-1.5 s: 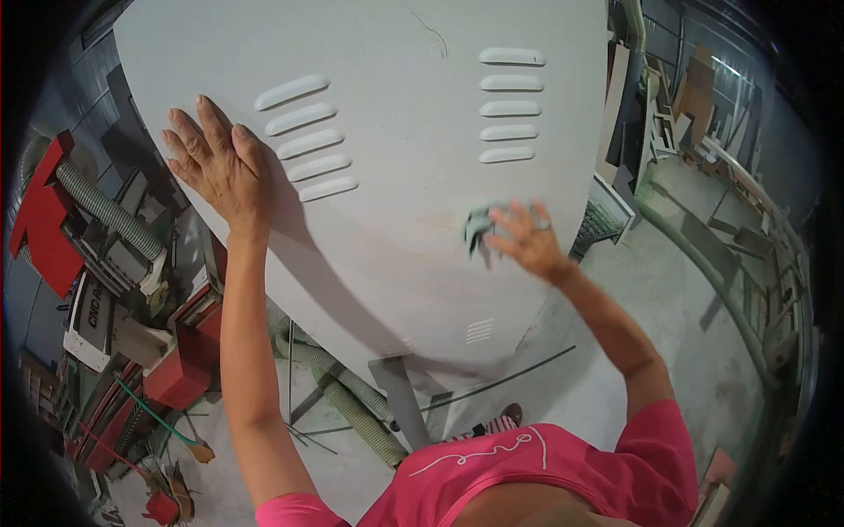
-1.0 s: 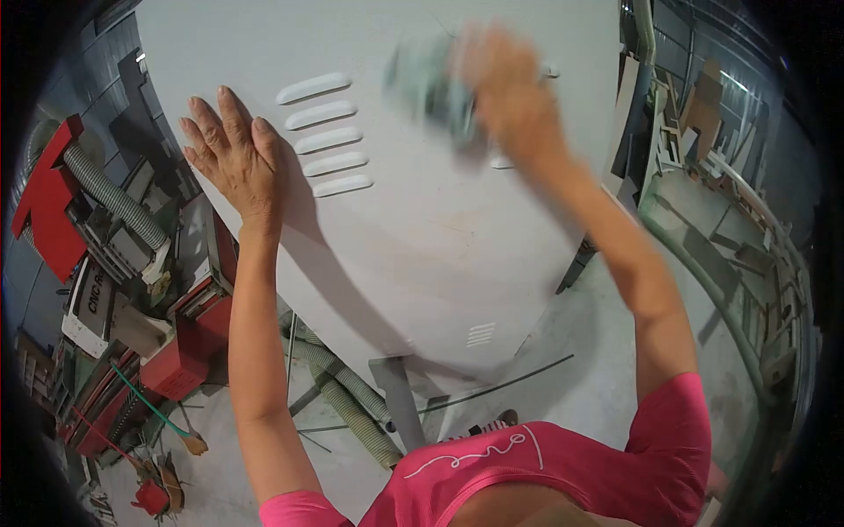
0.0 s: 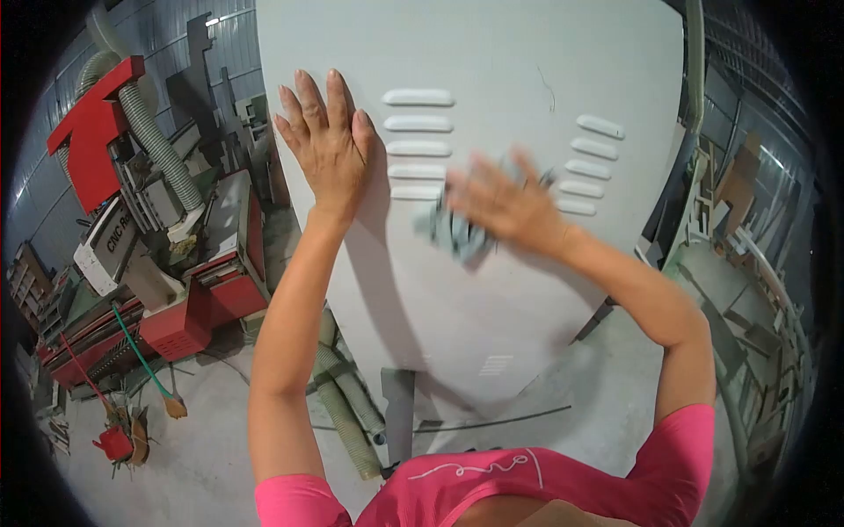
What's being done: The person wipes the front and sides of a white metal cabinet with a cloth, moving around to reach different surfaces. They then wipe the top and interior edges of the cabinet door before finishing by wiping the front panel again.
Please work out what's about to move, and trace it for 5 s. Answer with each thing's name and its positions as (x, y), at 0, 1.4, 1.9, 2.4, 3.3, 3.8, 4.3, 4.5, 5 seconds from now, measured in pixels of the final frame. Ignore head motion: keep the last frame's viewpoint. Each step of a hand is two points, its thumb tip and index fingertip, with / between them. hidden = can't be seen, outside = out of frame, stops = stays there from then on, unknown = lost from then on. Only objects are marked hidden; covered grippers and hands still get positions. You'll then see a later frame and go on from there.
light blue-gray cloth: (468, 217) (349, 217) (337, 201) (322, 136) (357, 217) (449, 184) (479, 214) (490, 225) (512, 237)
left hand: (359, 114)/(336, 71) (259, 191)/(249, 169) (326, 201)/(341, 182) (263, 184)/(273, 165) (206, 228)/(213, 201) (373, 212)/(350, 173) unknown
right hand: (488, 204)/(457, 191) (358, 215)/(324, 205) (347, 224)/(310, 197) (329, 152)/(302, 136) (338, 212)/(314, 212) (418, 154)/(386, 137) unknown

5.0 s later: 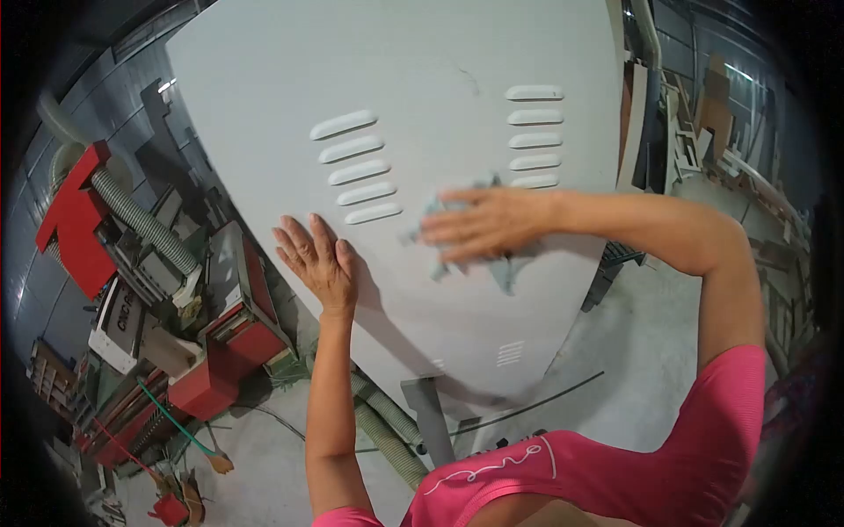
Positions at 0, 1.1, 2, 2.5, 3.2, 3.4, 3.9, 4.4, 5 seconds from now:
light blue-gray cloth: (475, 231) (584, 137) (583, 45) (574, 17) (607, 96) (564, 5) (599, 206) (512, 6) (488, 64)
left hand: (337, 240)/(312, 214) (526, 226)/(491, 194) (519, 221)/(501, 191) (515, 225)/(498, 193) (519, 232)/(490, 207) (518, 243)/(500, 216) (401, 232)/(361, 209) (391, 234)/(358, 210) (390, 240)/(361, 217)
right hand: (464, 231)/(438, 234) (574, 87)/(557, 67) (602, 30)/outside outside (606, 76)/(601, 60) outside (594, 206)/(584, 194) outside (464, 54)/(448, 21)

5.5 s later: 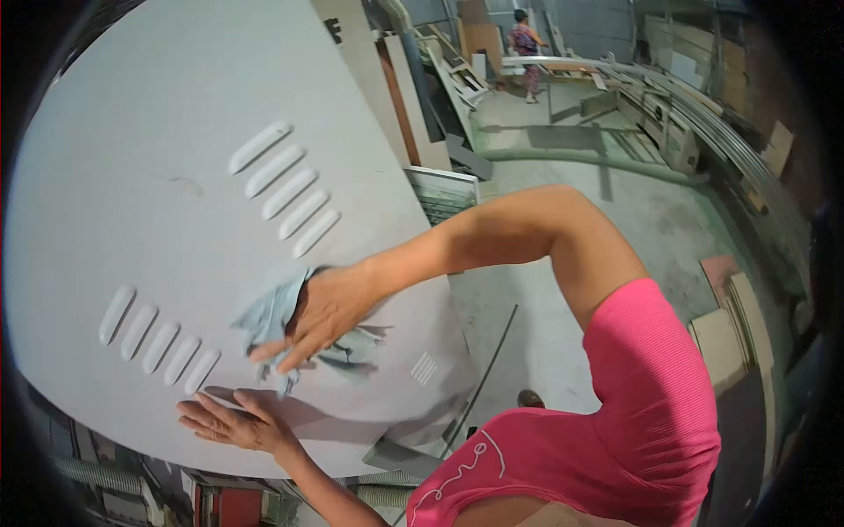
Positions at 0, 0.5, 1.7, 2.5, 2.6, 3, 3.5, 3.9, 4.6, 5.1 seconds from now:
light blue-gray cloth: (297, 327) (144, 233) (63, 343) (97, 452) (74, 420) (201, 474) hidden hidden hidden hidden
left hand: (233, 392)/(195, 391) (235, 392)/(196, 393) (248, 451)/(217, 460) (356, 501)/(338, 501) (380, 505)/(365, 503) outside outside outside outside outside
right hand: (290, 348)/(263, 368) (148, 243)/(100, 233) unknown

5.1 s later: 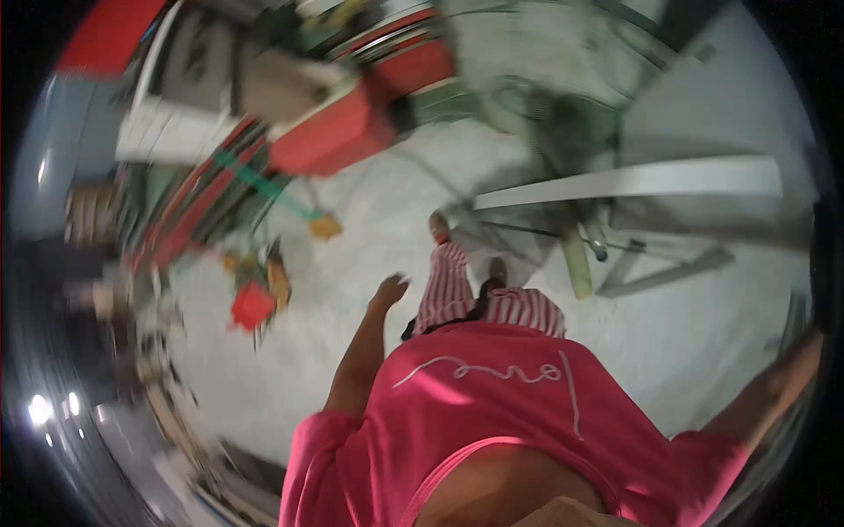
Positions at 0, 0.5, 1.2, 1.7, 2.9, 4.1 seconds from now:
left hand: (409, 284)/(405, 280) (385, 200)/(384, 195) (377, 179)/(372, 180) (500, 39)/(500, 37) unknown

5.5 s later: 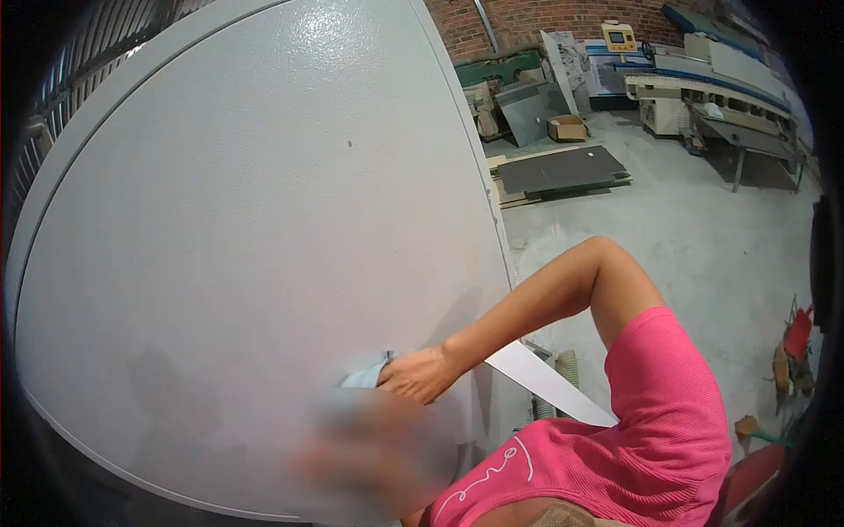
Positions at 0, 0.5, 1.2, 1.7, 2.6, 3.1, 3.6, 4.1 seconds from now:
light blue-gray cloth: (363, 385) (181, 165) (163, 127) (316, 364) (170, 220) (250, 359) (221, 366) (182, 298)
left hand: (349, 433)/(304, 438) (352, 436)/(309, 439) (362, 432)/(317, 442) (366, 437)/(319, 448) (365, 438)/(324, 439) (366, 438)/(325, 438) unknown
right hand: (380, 412)/(353, 443) (151, 189)/(120, 155) (113, 154)/(96, 118) (341, 393)/(326, 417) (139, 210)/(103, 179) (299, 400)/(273, 422) (253, 405)/(223, 423) (157, 314)/(119, 306)

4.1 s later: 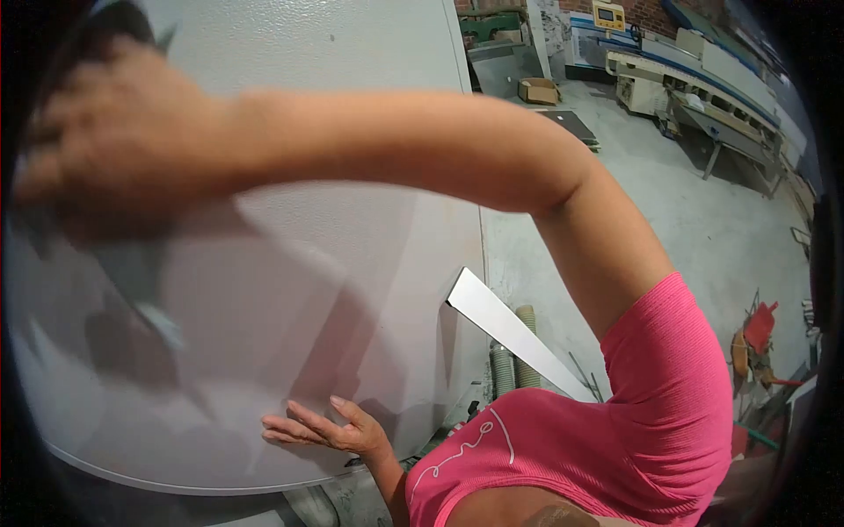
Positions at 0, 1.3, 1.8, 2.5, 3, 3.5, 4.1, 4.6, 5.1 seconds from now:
light blue-gray cloth: (112, 224) hidden (185, 418) (295, 456) (275, 339) (285, 137) (387, 165) (419, 197) (289, 104)
left hand: (328, 400)/(286, 401) (312, 439)/(302, 426) (293, 490)/(282, 482) outside (338, 394)/(295, 407) (316, 200)/(269, 207) (365, 182)/(294, 146) (358, 184)/(319, 185) (345, 185)/(300, 183)

